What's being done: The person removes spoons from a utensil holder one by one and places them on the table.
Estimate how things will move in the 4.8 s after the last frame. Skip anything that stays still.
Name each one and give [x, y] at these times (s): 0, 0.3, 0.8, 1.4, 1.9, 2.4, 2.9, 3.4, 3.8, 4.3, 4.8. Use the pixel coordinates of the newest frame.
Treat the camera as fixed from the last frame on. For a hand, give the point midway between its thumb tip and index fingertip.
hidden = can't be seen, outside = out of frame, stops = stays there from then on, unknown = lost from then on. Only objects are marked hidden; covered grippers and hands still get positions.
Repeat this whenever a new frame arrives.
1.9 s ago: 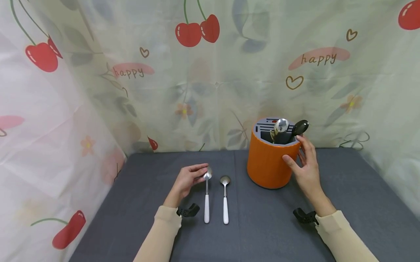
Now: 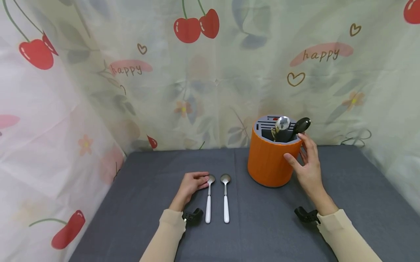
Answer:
left hand: [208, 174] [209, 173] [208, 173] [204, 169] [202, 158] [210, 149] [227, 134] [245, 128] [258, 124] [270, 126] [276, 130]

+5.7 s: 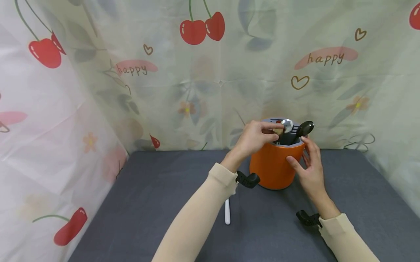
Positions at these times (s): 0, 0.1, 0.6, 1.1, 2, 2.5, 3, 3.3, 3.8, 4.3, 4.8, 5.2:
gold spoon with dark green handle: [278, 135] [278, 131] [277, 133] [262, 122] [223, 121] [201, 136] [192, 150] [192, 165] [193, 183] [194, 191] [194, 194] [194, 196]
left hand: [279, 132] [278, 129] [272, 117] [252, 102] [218, 97] [199, 109] [190, 123] [191, 138] [194, 156] [196, 165] [196, 170] [197, 172]

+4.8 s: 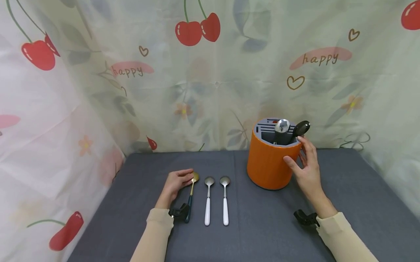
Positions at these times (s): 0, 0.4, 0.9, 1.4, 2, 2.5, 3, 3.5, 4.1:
left hand: [193, 171] [194, 173] [195, 173] [195, 174] [190, 163] [187, 155] [193, 151] [207, 141] [221, 129]

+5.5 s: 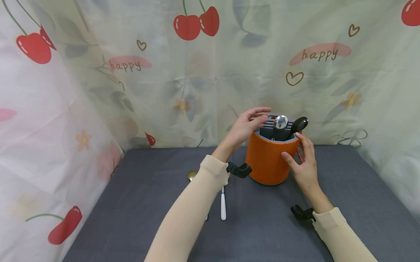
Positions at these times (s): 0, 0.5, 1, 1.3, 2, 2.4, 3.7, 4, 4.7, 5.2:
silver spoon with slim cream handle: [280, 123] [280, 123] [283, 123] [283, 123] [279, 122] [275, 122] [255, 119] [248, 109] [224, 117] [213, 131]
left hand: [267, 114] [279, 117] [283, 122] [282, 121] [278, 115] [274, 113] [245, 98] [236, 87] [219, 95] [209, 109]

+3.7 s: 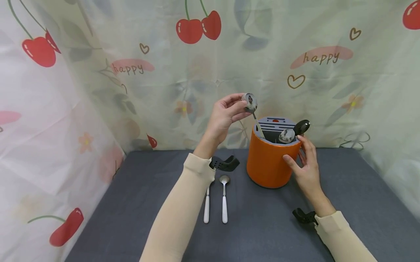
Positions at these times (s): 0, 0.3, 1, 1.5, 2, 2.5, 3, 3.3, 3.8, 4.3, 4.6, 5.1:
silver spoon with slim cream handle: [257, 122] [250, 112] [226, 119] [215, 133] [195, 146] [176, 159] [172, 177] [170, 182] [173, 191] [174, 194] stops
left hand: [246, 101] [238, 90] [220, 97] [211, 112] [194, 123] [176, 134] [174, 149] [175, 154] [179, 164] [180, 167] stops

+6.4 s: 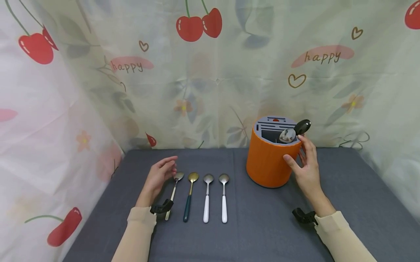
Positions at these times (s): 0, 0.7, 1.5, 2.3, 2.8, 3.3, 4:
left hand: [177, 158] [191, 151] [211, 142] [241, 127] [263, 123] [280, 125] [289, 128]

